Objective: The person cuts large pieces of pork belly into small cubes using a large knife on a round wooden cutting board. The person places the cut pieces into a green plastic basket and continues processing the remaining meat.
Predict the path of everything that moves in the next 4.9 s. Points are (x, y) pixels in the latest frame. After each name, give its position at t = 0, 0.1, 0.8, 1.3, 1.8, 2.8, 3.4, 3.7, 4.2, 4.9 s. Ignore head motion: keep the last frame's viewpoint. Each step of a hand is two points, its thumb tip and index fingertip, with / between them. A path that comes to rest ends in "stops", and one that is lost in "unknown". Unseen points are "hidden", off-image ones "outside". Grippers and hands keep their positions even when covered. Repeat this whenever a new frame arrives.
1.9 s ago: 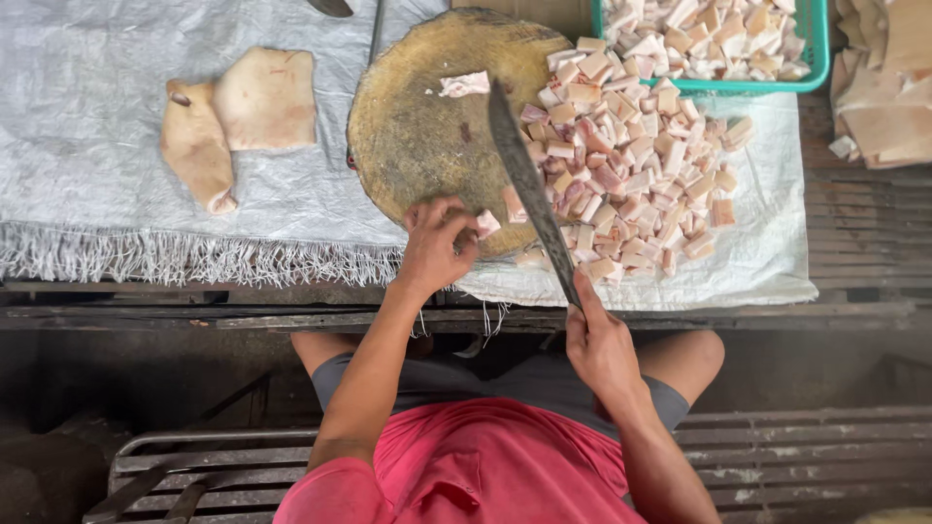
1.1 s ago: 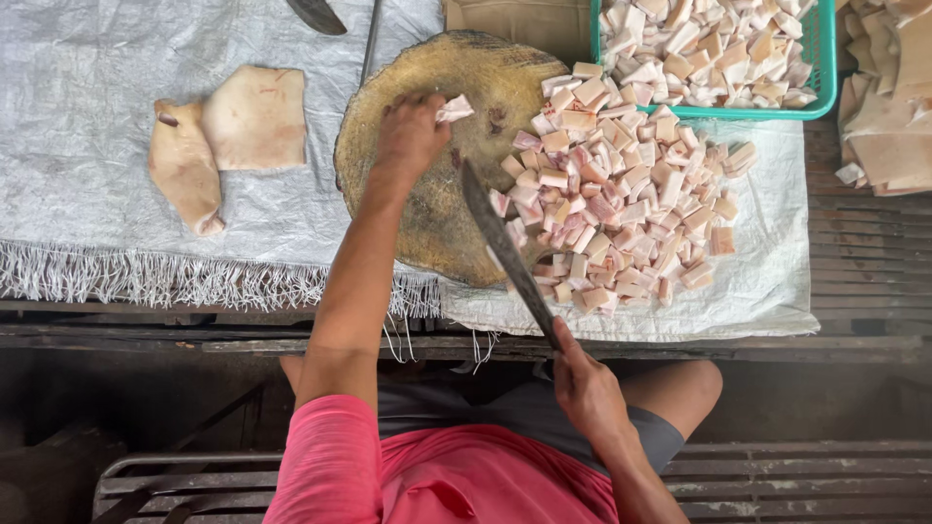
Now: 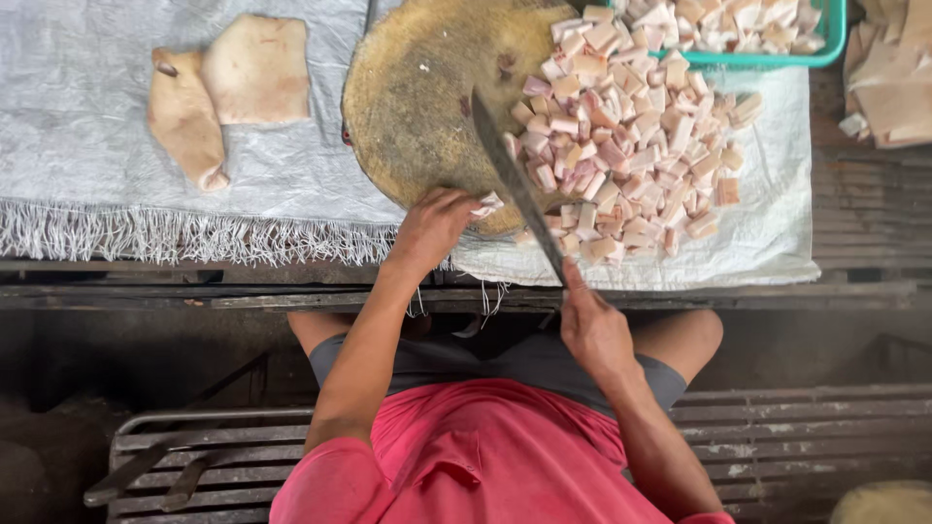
large chopping knife with brown handle: (527, 207) (549, 181) (509, 229) (549, 192) (637, 168) (518, 119) (534, 154) stops
green plastic basket of pork cubes: (725, 28) (725, 28) (725, 28) (725, 28) (725, 28) (725, 28) outside outside outside outside
loose pile of pork cubes: (631, 138) (631, 138) (631, 138) (642, 149) (682, 160) (662, 149) stops
left hand: (467, 218)/(474, 207) (473, 216)/(475, 207) (453, 220)/(431, 221) (547, 204)/(514, 137) (628, 185)/(624, 125) (588, 125)/(586, 110) outside outside outside outside
right hand: (567, 299)/(570, 258) (585, 301)/(596, 260) (560, 323)/(560, 280) (592, 282)/(592, 245) (651, 269)/(674, 228) (581, 181)/(578, 167) (873, 6)/(887, 5) outside outside outside

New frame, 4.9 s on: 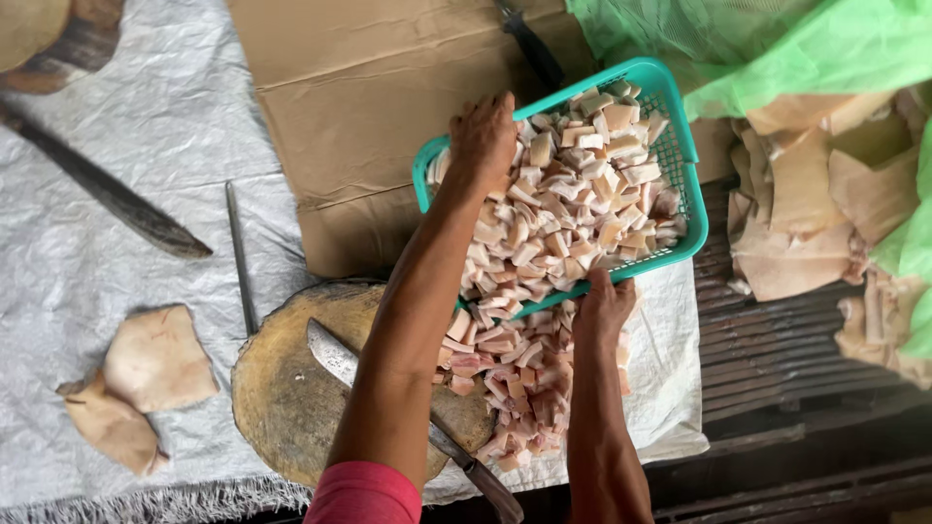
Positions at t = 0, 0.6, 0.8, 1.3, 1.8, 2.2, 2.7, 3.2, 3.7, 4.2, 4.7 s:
green plastic basket of pork cubes: (564, 192) (447, 132) (407, 101) stops
elongated pork slab with a hole: (112, 426) (112, 426) (112, 426) (112, 426) (112, 426) (112, 426) (112, 426) (112, 426) (112, 426) (155, 376) (182, 438)
loose pile of pork cubes: (524, 378) (524, 378) (524, 378) (528, 295) (548, 273) (567, 204) (555, 222) (540, 302) stops
left hand: (515, 127)/(505, 106) (363, 170)/(353, 176) (350, 181)/(306, 174) (554, 418)/(490, 347) (580, 306)/(557, 294) (608, 245)/(564, 209) (502, 316)/(496, 265) (410, 378)/(413, 346) (193, 522)/(180, 507) (144, 503)/(81, 510) outside
right hand: (596, 271)/(600, 273) (537, 111)/(539, 109) (550, 139)/(553, 122) (595, 403)/(586, 391) (597, 317)/(580, 302) (602, 258)/(585, 245) (538, 317)/(532, 299) (426, 379)/(421, 366) (201, 509)/(190, 494) (147, 485)/(159, 449) (150, 520)/(119, 491)

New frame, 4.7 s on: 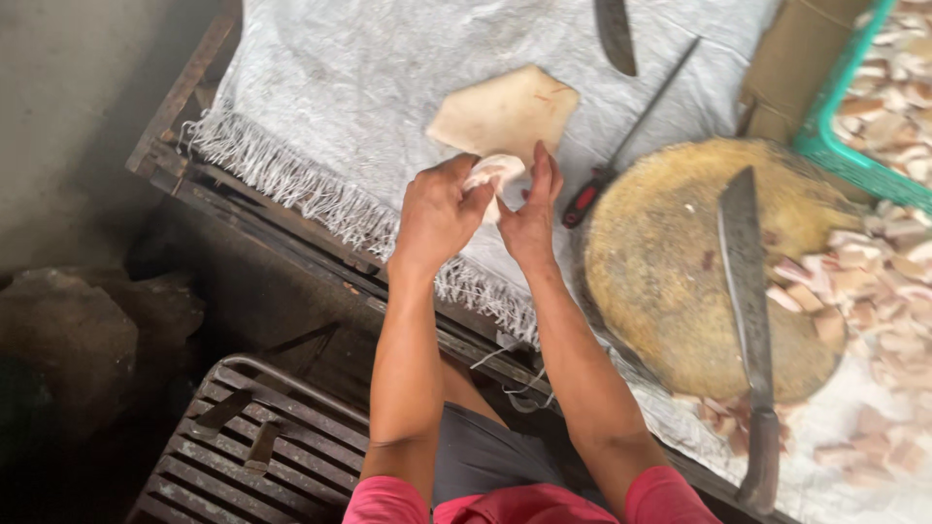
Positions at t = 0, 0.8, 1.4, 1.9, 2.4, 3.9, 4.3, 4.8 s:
large chopping knife with brown handle: (754, 342) (845, 401) (917, 404) (929, 461) (830, 419) (785, 424) (792, 437) outside
elongated pork slab with a hole: (491, 179) (675, 317) (714, 320) (671, 312) (674, 298) (671, 324) stops
left hand: (488, 184)/(483, 172) (670, 296)/(704, 243) (769, 288)/(753, 287) (689, 284)/(656, 230) (700, 357)/(652, 309) (665, 355)/(660, 315) stops
right hand: (496, 196)/(538, 147) (764, 423)/(812, 404) (768, 441)/(796, 434) (769, 467)/(768, 462) (745, 457)/(756, 453) (729, 461)/(755, 454) (729, 464)/(735, 470) outside

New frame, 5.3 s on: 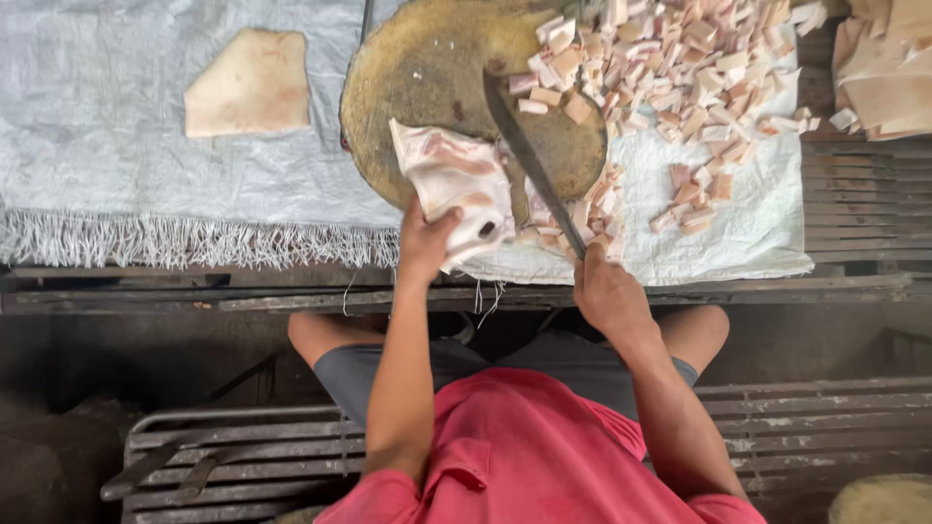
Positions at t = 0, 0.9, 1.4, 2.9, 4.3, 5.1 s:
large chopping knife with brown handle: (542, 185) (538, 196) (581, 185) (524, 180) (514, 156) (527, 188)
elongated pork slab with a hole: (457, 186) (441, 208) (481, 169) (453, 193) (449, 196) (427, 200)
left hand: (459, 211)/(444, 187) (427, 210)/(414, 172) (450, 162)/(439, 144) (410, 201)/(409, 206) (408, 205)/(409, 210) (391, 197)/(392, 202)
right hand: (579, 263)/(600, 248) (571, 276)/(591, 259) (590, 270)/(603, 247) (560, 282)/(564, 239) (561, 266)/(562, 222) (571, 280)/(571, 237)

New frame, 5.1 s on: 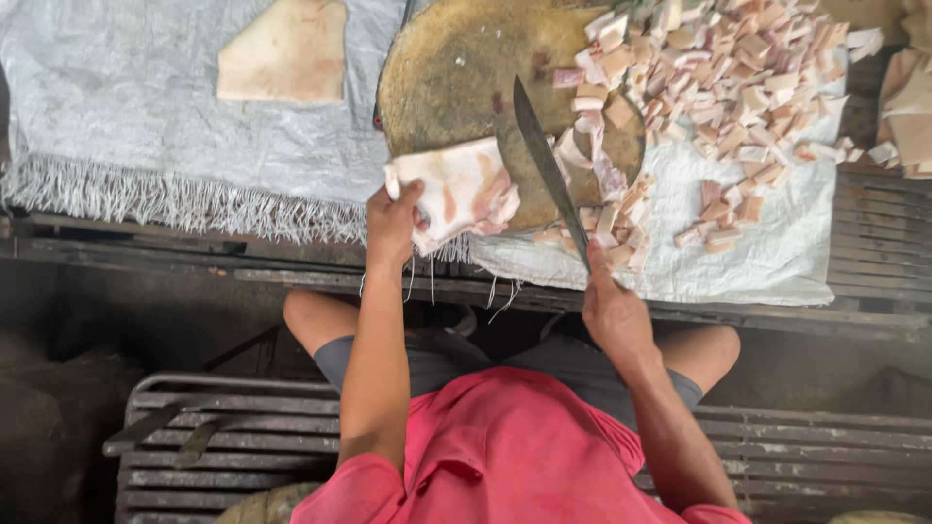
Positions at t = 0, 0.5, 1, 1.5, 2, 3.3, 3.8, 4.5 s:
large chopping knife with brown handle: (558, 189) (531, 186) (577, 199) (544, 189) (553, 199) (576, 200) (537, 184) (537, 198)
elongated pork slab with a hole: (454, 191) (482, 188) (487, 192) (479, 200) (479, 198) (480, 183) (485, 181) (490, 186)
left hand: (419, 184)/(419, 189) (451, 187)/(454, 191) (455, 192)/(457, 194) (466, 199)/(463, 200) (457, 193)/(457, 195) (473, 169)/(470, 173) (466, 177)/(460, 175) (472, 178)/(463, 176)
right hand: (591, 286)/(597, 243) (570, 278)/(572, 238) (587, 282)/(594, 238) (560, 261)/(568, 218) (589, 282)/(588, 240) (604, 293)/(612, 251) (568, 281)/(574, 241) (581, 287)/(582, 254)

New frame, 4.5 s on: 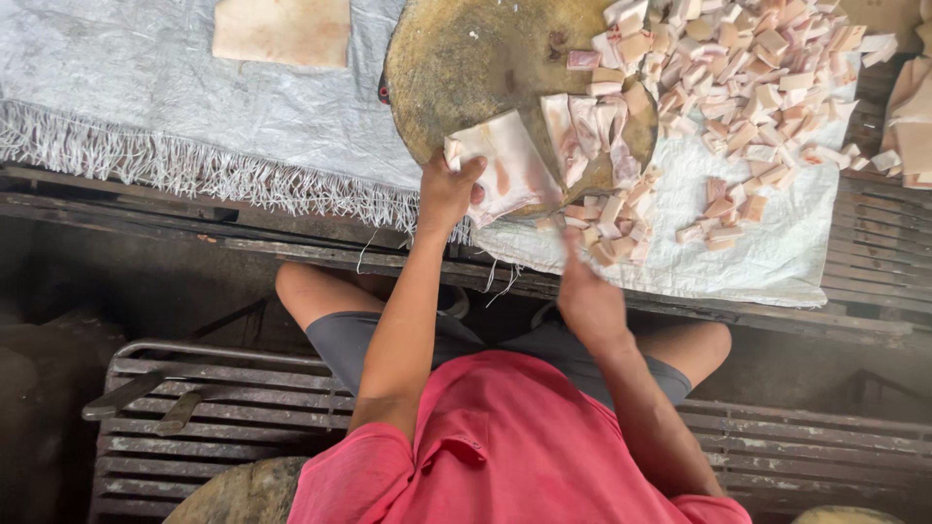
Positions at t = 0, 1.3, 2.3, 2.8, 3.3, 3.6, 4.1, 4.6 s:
large chopping knife with brown handle: (546, 182) (607, 122) (573, 145) (540, 178) (532, 150) (634, 126) (560, 182) (601, 161)
elongated pork slab with a hole: (499, 167) (520, 149) (513, 157) (514, 166) (506, 169) (502, 171) (499, 175) (526, 190)
left hand: (482, 157)/(472, 155) (488, 149)/(482, 139) (491, 154)/(477, 145) (502, 160)/(493, 151) (506, 148)/(489, 131) (493, 152)/(475, 141) (480, 164)/(475, 142) (521, 206)/(523, 182)
right hand: (585, 275)/(589, 242) (620, 260)/(648, 220) (591, 258)/(609, 210) (567, 272)/(574, 228) (555, 219)/(564, 168) (610, 264)/(641, 227) (603, 272)/(604, 233) (619, 272)/(637, 239)

